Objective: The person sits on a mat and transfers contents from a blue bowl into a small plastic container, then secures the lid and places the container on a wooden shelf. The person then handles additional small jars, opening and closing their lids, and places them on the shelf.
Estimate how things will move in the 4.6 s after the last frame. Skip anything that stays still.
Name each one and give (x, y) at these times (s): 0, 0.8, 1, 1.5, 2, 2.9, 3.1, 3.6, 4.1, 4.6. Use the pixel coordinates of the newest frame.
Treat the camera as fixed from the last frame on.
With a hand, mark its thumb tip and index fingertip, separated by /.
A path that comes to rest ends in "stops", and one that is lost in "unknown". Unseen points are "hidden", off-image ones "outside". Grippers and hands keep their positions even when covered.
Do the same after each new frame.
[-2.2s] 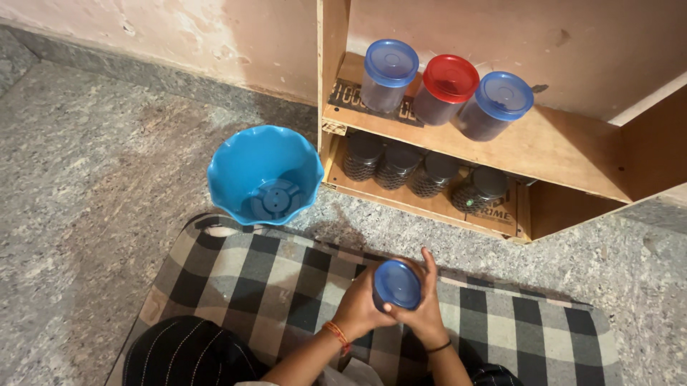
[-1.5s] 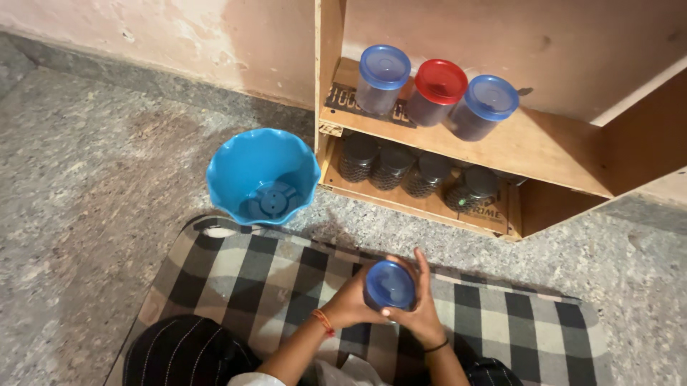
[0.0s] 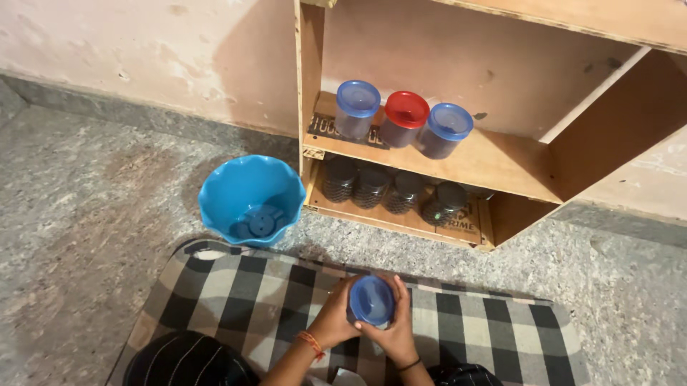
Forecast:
clear plastic container with blue lid: (370, 301) (369, 292) (369, 294) (366, 289) (361, 288) (368, 293) (368, 291) (352, 281) (357, 285) (359, 291)
left hand: (371, 323)/(362, 277) (379, 317)/(359, 273) (372, 322)/(361, 269) (371, 317)/(361, 269) (369, 313)/(349, 270) (373, 312)/(363, 271) (371, 315)/(362, 274) (358, 294)/(341, 258) (368, 300)/(349, 259) (370, 308)/(356, 260)
right hand: (355, 322)/(396, 275) (361, 316)/(391, 262) (365, 321)/(384, 262) (361, 313)/(388, 259) (358, 311)/(388, 261) (359, 311)/(392, 261) (357, 309)/(392, 259) (348, 314)/(364, 273) (349, 317)/(361, 278) (355, 325)/(354, 292)

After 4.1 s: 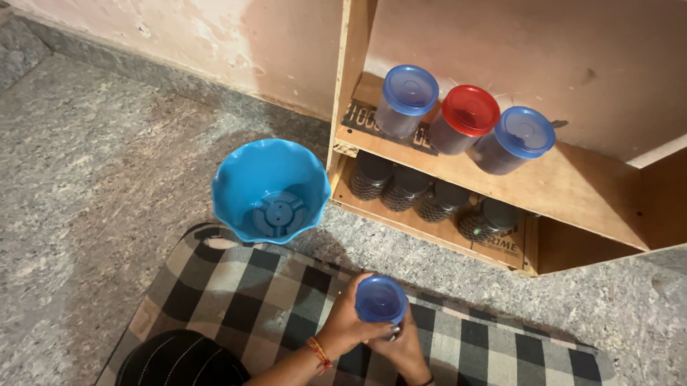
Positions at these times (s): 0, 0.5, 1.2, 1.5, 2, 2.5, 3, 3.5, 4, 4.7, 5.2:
left hand: (392, 329)/(377, 275) (395, 342)/(384, 280) (391, 324)/(375, 262) (392, 322)/(369, 271) (389, 323)/(374, 276) (388, 327)/(382, 276) (382, 301)/(378, 270) (386, 310)/(377, 272) (394, 335)/(390, 288) (400, 329)/(383, 269) (389, 329)/(386, 275)
right hand: (367, 336)/(385, 293) (373, 349)/(377, 309) (377, 325)/(400, 288) (375, 327)/(398, 285) (367, 329)/(392, 289) (370, 329)/(397, 287) (379, 329)/(398, 286) (408, 303)/(393, 285) (407, 294)/(383, 292) (418, 293)/(396, 287) (375, 327)/(395, 282)

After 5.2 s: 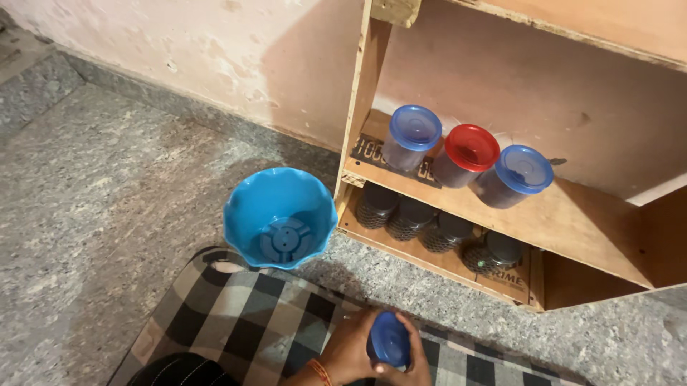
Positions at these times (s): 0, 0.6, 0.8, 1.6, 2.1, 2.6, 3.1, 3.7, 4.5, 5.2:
clear plastic container with blue lid: (388, 341) (393, 340) (391, 341) (395, 348) (367, 331) (382, 362) (388, 356) (379, 354) (392, 347) (395, 345)
left hand: (390, 367)/(387, 309) (390, 363)/(383, 307) (393, 363)/(384, 306) (400, 365)/(393, 313) (372, 344)/(370, 311) (386, 384)/(386, 329) (369, 325)/(378, 324) (364, 316)/(374, 323) (378, 335)/(374, 315) (393, 356)/(392, 321)
right hand: (376, 364)/(398, 316) (377, 353)/(409, 314) (378, 353)/(411, 312) (377, 367)/(439, 322) (419, 344)/(410, 337) (398, 375)/(410, 329) (371, 385)/(418, 336) (361, 376)/(412, 331) (394, 382)/(424, 321) (418, 346)/(404, 330)

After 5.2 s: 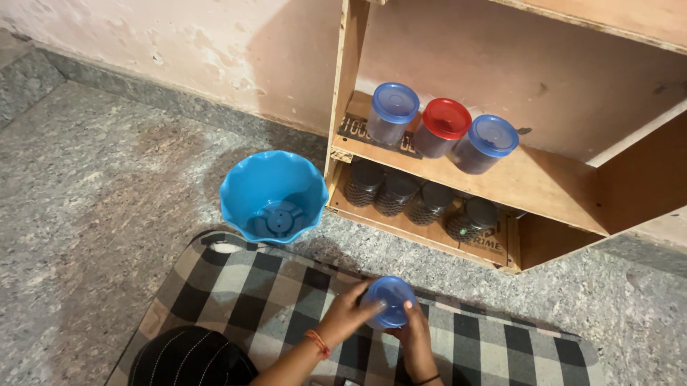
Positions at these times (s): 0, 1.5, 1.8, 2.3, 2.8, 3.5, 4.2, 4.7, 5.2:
clear plastic container with blue lid: (389, 303) (389, 317) (387, 314) (386, 322) (388, 320) (389, 318) (389, 316) (384, 307) (379, 314)
left hand: (387, 310)/(384, 281) (390, 342)/(385, 292) (386, 333)/(378, 288) (384, 357)/(389, 295) (393, 351)/(386, 293) (391, 352)/(390, 291) (391, 339)/(378, 288) (395, 339)/(372, 277) (384, 317)/(377, 281)
right hand: (410, 304)/(396, 293) (374, 331)/(415, 287) (374, 329)/(419, 288) (380, 344)/(423, 287) (375, 339)/(422, 287) (379, 338)/(422, 285) (376, 330)/(420, 290) (393, 329)/(424, 284) (396, 332)/(404, 288)

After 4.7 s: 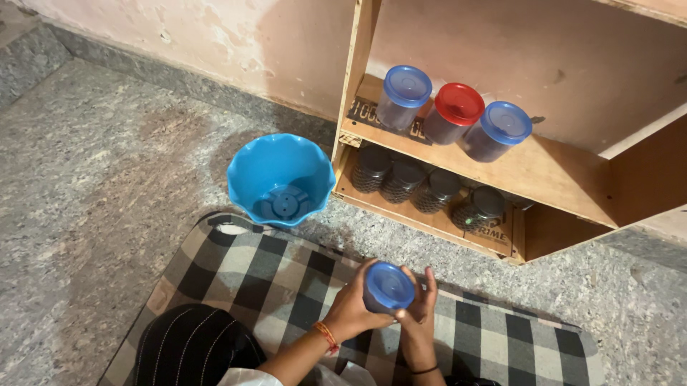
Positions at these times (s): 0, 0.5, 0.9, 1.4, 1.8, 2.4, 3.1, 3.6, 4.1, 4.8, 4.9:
clear plastic container with blue lid: (388, 289) (382, 297) (388, 296) (391, 293) (380, 280) (382, 295) (393, 302) stops
left hand: (398, 321)/(376, 261) (387, 300)/(381, 265) (391, 328)/(388, 268) (396, 319)/(383, 265) (390, 308)/(370, 255) (380, 286)/(384, 277) (388, 338)/(387, 269) (388, 330)/(381, 269) (382, 322)/(380, 269) (391, 328)/(386, 273) (391, 327)/(385, 273)
right hand: (397, 310)/(427, 269) (399, 314)/(408, 273) (384, 314)/(414, 269) (381, 314)/(424, 272) (416, 298)/(424, 269) (417, 300)/(410, 270) (387, 320)/(421, 272) (380, 317)/(416, 273) stops

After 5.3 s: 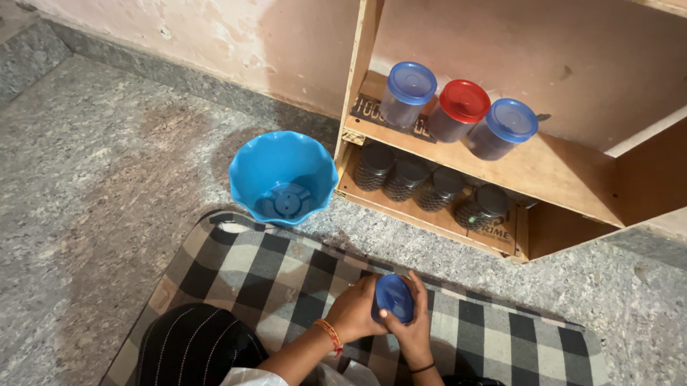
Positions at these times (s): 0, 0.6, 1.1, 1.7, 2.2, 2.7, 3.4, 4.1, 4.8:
clear plastic container with blue lid: (392, 300) (390, 295) (376, 287) (380, 292) (372, 297) (369, 289) (380, 295) (383, 295) (523, 236)
left hand: (393, 326)/(384, 278) (396, 324)/(385, 279) (379, 286)/(375, 275) (381, 289)/(384, 279) (381, 289)/(369, 261) (368, 278)/(361, 261) (389, 308)/(377, 268) (390, 321)/(374, 265) (355, 326)/(353, 273)
right hand: (380, 311)/(411, 273) (384, 308)/(419, 270) (380, 310)/(405, 268) (365, 325)/(405, 268) (363, 330)/(388, 279) (381, 318)/(401, 274) (363, 324)/(388, 282) (380, 311)/(392, 282) (486, 244)/(532, 230)

